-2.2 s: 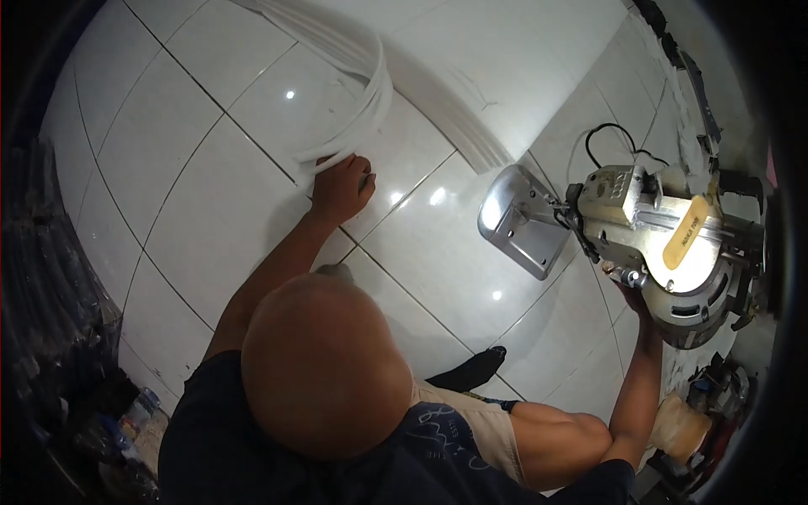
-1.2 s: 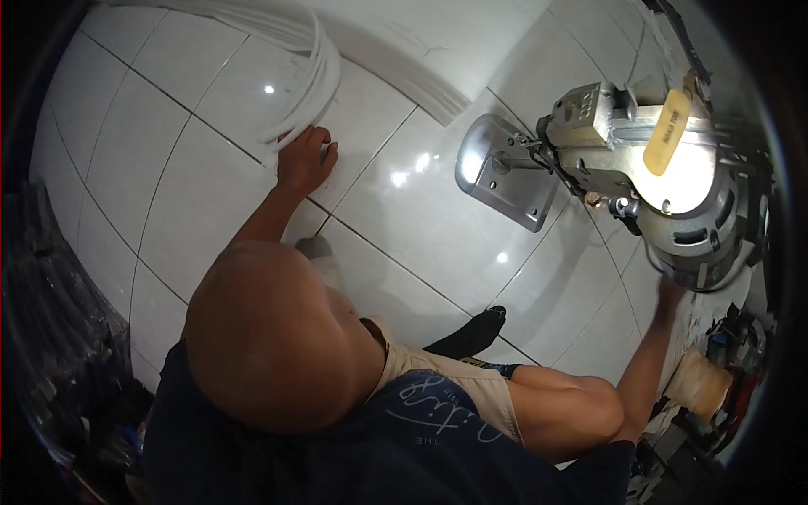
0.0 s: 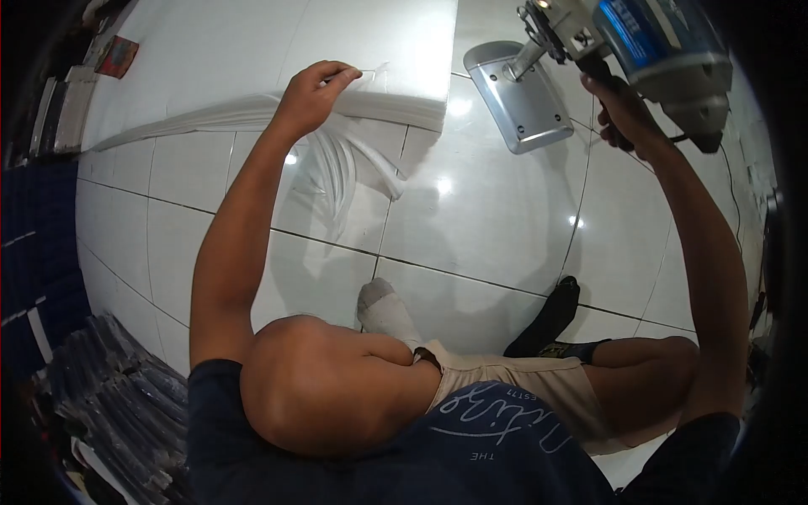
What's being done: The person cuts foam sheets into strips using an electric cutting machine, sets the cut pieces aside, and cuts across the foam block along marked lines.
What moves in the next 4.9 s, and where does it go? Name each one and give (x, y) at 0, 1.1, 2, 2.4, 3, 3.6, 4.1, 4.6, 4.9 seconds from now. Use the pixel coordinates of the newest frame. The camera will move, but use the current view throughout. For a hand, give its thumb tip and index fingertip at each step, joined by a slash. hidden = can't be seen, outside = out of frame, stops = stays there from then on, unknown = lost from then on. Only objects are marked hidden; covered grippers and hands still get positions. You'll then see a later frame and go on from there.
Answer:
electric cutting machine: (593, 50) outside outside outside hidden hidden hidden hidden hidden
left hand: (357, 77)/(357, 80) (212, 301)/(210, 315) (411, 55)/(365, 38) (413, 63)/(371, 38) (411, 70)/(367, 46) outside outside outside outside
right hand: (584, 75)/(602, 101) outside outside outside outside outside unknown

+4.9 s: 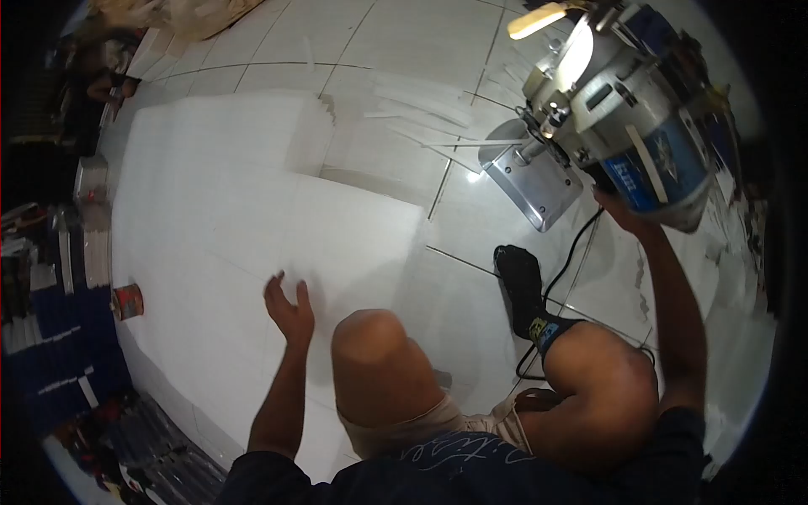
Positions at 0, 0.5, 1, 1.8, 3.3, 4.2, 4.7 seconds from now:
electric cutting machine: (600, 126) (606, 134) (599, 137) (596, 137) (593, 108) (570, 75) (568, 72)
left hand: (307, 284)/(284, 270) (449, 138)/(429, 150) (413, 145)/(392, 147) (376, 197)/(368, 204) (385, 222)/(376, 225) (428, 201)/(427, 195) (526, 384)/(525, 361)
right hand: (596, 192)/(603, 180) (595, 192)/(599, 176) (596, 189)/(604, 171) (595, 191)/(606, 167) (609, 151)/(606, 130) (592, 157)/(595, 135) (607, 143)/(603, 120)

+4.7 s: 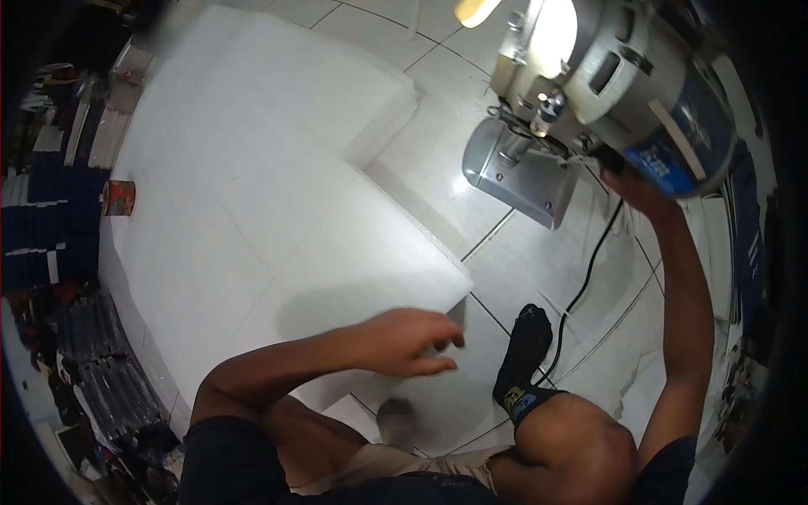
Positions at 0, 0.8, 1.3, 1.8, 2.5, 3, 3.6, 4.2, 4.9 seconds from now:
electric cutting machine: (581, 95) (540, 63) (502, 63) (514, 65) (520, 69) (526, 63) (531, 54) (544, 48) (536, 45)
left hand: (456, 364)/(462, 341) (349, 391)/(341, 378) (430, 283)/(400, 262) (462, 246)/(403, 232) (470, 238)/(411, 225) unknown
right hand: (603, 168)/(604, 146) (588, 130)/(583, 95) (563, 96)/(554, 77) (562, 93)/(550, 68) (559, 96)/(540, 64) (552, 96)/(529, 60) (544, 104)/(519, 64) (548, 91)/(532, 75) (543, 98)/(528, 78)

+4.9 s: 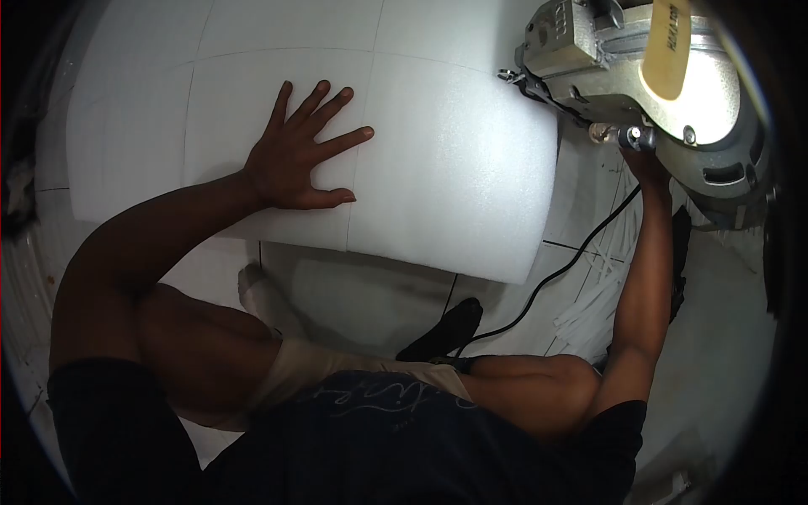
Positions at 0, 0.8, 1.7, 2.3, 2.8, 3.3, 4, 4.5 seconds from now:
electric cutting machine: (656, 101) (619, 66) (588, 27) (556, 7) outside outside outside (512, 13)
right hand: (618, 124)/(628, 102) (600, 109)/(615, 95) (569, 91)/(580, 63) (535, 71)/(549, 51) (516, 64)/(529, 40) (489, 49)/(491, 21) (491, 66)/(486, 39) (491, 76)/(497, 34)

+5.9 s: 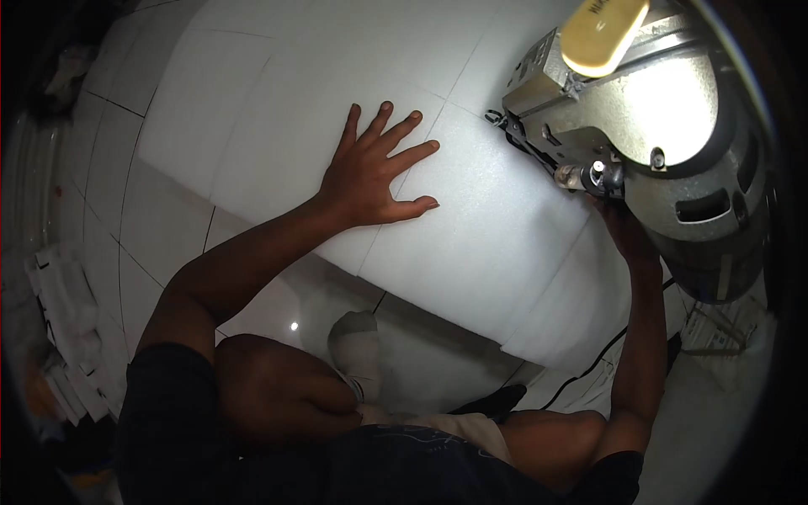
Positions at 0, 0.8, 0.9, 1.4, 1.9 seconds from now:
electric cutting machine: (638, 145) (621, 119) (623, 121) (637, 139) (642, 120)
left hand: (425, 200)/(433, 145) (414, 204)/(424, 149) (389, 218)/(399, 154) (387, 239)/(404, 181) (392, 241)/(410, 187)

